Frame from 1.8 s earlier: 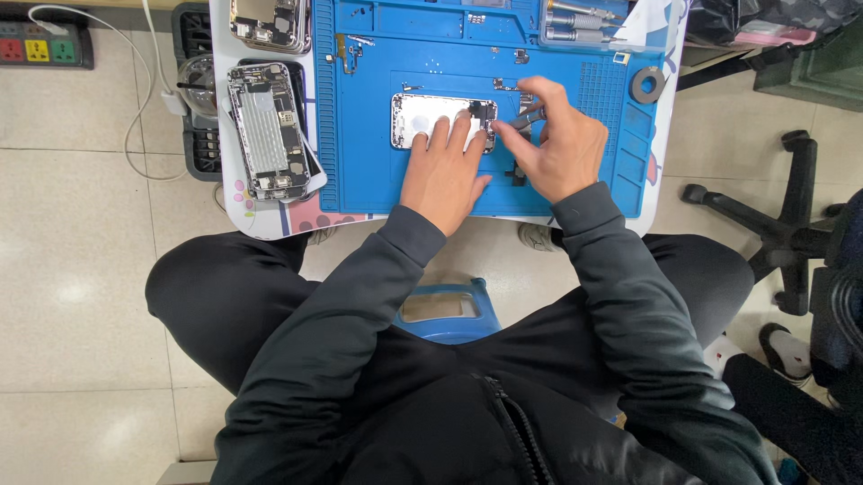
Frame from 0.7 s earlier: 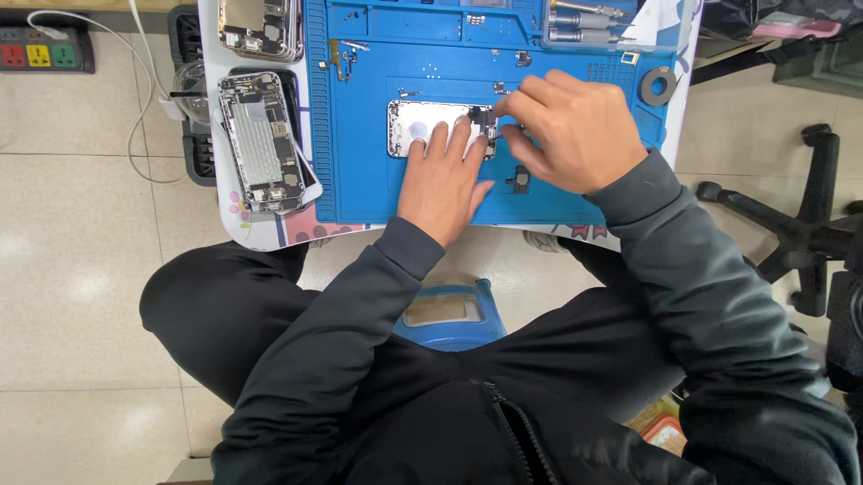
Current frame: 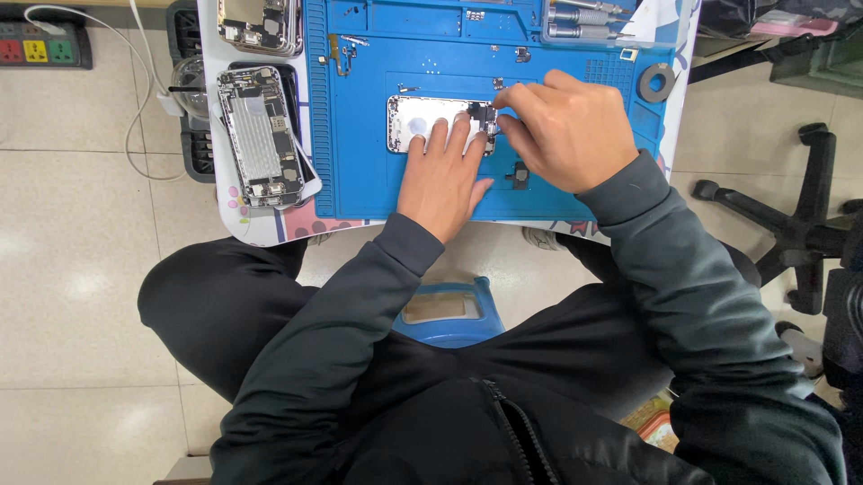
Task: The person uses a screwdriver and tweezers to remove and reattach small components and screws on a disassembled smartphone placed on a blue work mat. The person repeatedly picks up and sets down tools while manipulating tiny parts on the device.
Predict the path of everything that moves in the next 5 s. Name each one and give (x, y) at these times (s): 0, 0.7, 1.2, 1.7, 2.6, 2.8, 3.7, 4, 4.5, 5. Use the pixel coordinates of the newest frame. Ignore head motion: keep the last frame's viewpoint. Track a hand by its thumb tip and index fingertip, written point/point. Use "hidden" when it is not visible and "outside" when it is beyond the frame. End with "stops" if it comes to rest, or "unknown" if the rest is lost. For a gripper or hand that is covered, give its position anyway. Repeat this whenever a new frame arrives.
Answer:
right hand: (499, 119)/(502, 101) (510, 121)/(500, 108) (504, 120)/(501, 99) (507, 117)/(502, 98) (504, 119)/(502, 103) (506, 119)/(503, 100) (505, 116)/(503, 101) (517, 115)/(508, 105) (509, 116)/(505, 105) (507, 117)/(507, 104)

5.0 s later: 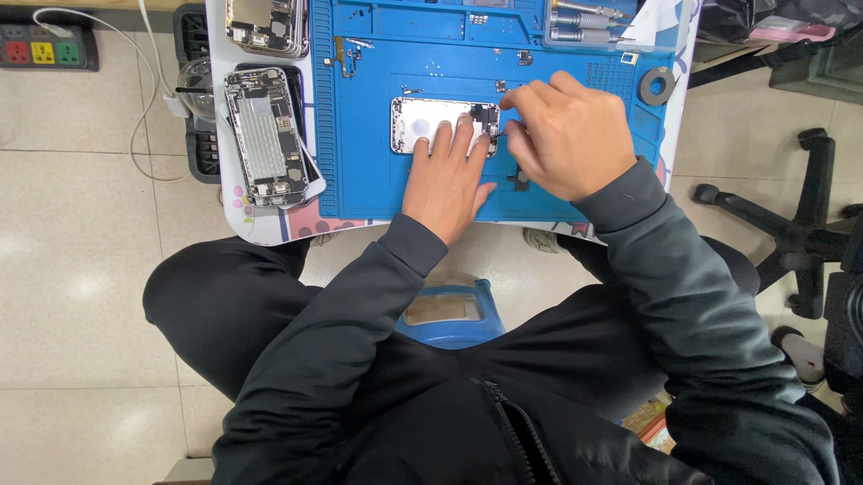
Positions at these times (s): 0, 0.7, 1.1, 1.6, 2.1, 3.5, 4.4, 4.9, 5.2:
blue precision screwdriver: hidden hidden hidden hidden hidden hidden (589, 109) (604, 144) (623, 138)
right hand: (510, 119)/(510, 106) (506, 120)/(509, 108) (512, 119)/(507, 109) (506, 123)/(506, 111) (501, 124)/(506, 105) (504, 130)/(501, 111) (576, 102)/(577, 102) (602, 149)/(607, 132) (622, 149)/(635, 122)

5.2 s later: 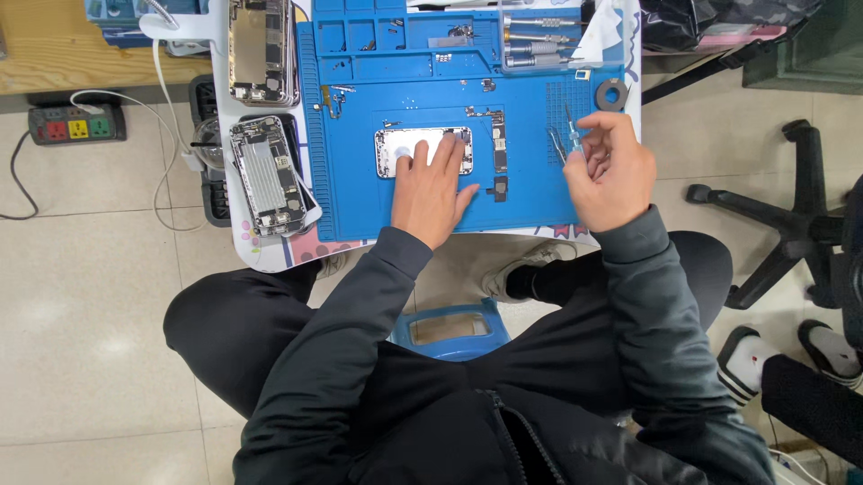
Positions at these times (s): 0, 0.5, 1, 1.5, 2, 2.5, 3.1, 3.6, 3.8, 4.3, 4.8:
blue precision screwdriver: (577, 140) (583, 137) (577, 143) (585, 144) (563, 143) (564, 141) (559, 141) (553, 142) (546, 145) (562, 142) (574, 128)
left hand: (476, 183)/(459, 143) (491, 182)/(463, 137) (489, 182)/(465, 137) (494, 181)/(465, 137) (496, 180)/(463, 137) (499, 181)/(462, 138) (499, 181)/(461, 139) (500, 194)/(455, 148) (496, 191)/(458, 149) (435, 194)/(432, 187) (441, 186)/(444, 197)
right hand: (579, 150)/(584, 125) (581, 138)/(580, 121) (572, 145)/(574, 127) (580, 148)/(585, 134) (563, 149)/(565, 132) (562, 149)/(565, 134) (558, 149)/(562, 132) (544, 149)/(548, 130) (538, 151)/(541, 131) (553, 146)/(573, 134) (564, 132)/(577, 108)

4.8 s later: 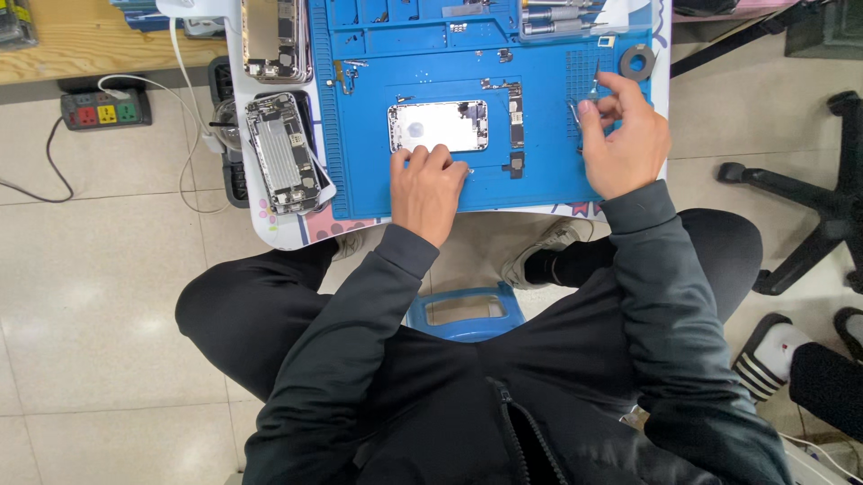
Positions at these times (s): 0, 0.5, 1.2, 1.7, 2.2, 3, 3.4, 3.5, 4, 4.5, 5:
blue precision screwdriver: (595, 97) (639, 94) (634, 97) (631, 105) (627, 111) stops
metal tweezers: (577, 119) (577, 119) (577, 119) (577, 119) (601, 121) (592, 114) (549, 131) (522, 127) (471, 99) (470, 84) (460, 92)
tiny metal bracket: (471, 171) hidden hidden hidden hidden (485, 149) (479, 141) (480, 129) (474, 118) stops
left hand: (455, 164)/(459, 175) (460, 165)/(456, 167) (453, 166)/(456, 166) (454, 165)/(456, 169) (460, 169)/(462, 171) (482, 157)/(490, 145) (480, 144)/(483, 128) (481, 138)/(482, 121) (470, 127)/(470, 106) (457, 114)/(463, 102) (455, 153)/(465, 137)
right hand: (584, 104)/(599, 78) (633, 104)/(652, 82) (629, 105)/(646, 87) (613, 108)/(645, 82) (569, 141)/(580, 126) (576, 129)/(584, 121) (537, 140)/(536, 135) (510, 139)/(507, 135) (486, 123)/(482, 113) stops

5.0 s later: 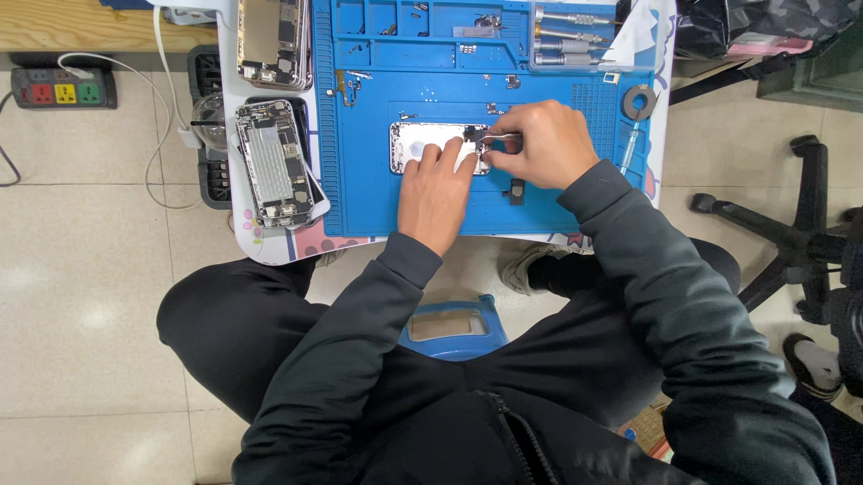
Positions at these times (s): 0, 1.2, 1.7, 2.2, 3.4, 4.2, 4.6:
metal tweezers: (502, 139) (501, 141) (494, 142) (492, 143) (535, 145) (514, 149) (520, 147)
right hand: (495, 151)/(492, 139) (487, 148)/(492, 138) (495, 148)/(492, 139) (492, 147)/(494, 138) (522, 139)/(519, 134) (507, 143)/(505, 142) (508, 142)/(505, 140)

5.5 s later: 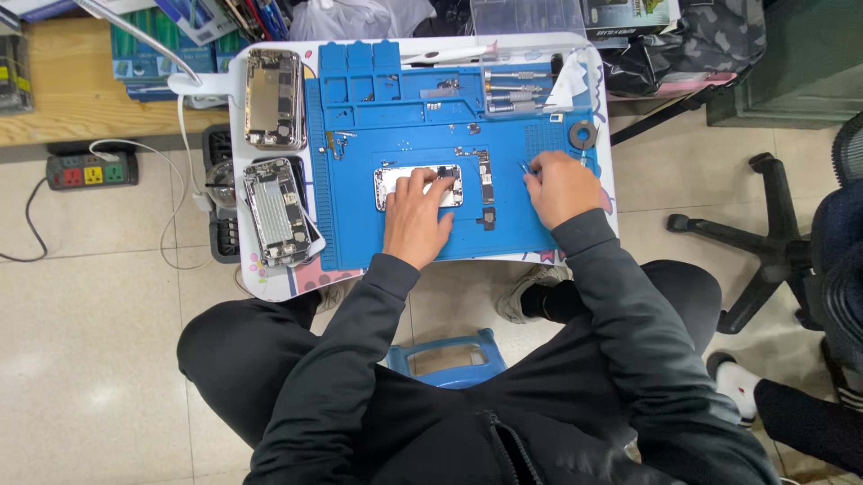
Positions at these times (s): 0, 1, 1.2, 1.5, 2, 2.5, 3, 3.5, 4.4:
blue precision screwdriver: hidden (589, 161) (593, 148) (578, 136) (581, 141) (564, 143) (545, 155) (526, 156) (521, 162)
metal tweezers: (529, 171) (538, 187) (538, 187) (538, 187) (538, 187) (538, 187) hidden hidden hidden
left hand: (447, 214)/(449, 186) (444, 235)/(441, 230) (446, 234)/(441, 231) (435, 231)/(432, 229) (431, 221)/(431, 234) (436, 226)/(435, 230) (446, 194)/(459, 204) (435, 186)/(451, 200) (448, 181)/(459, 184)
right hand: (531, 175)/(536, 168) (587, 167)/(591, 156) (587, 152)/(587, 143) (577, 146)/(589, 141) (552, 149)/(577, 121) (560, 139)/(552, 137) (525, 154)/(521, 151) (494, 159)/(501, 162) (496, 163)/(494, 167)

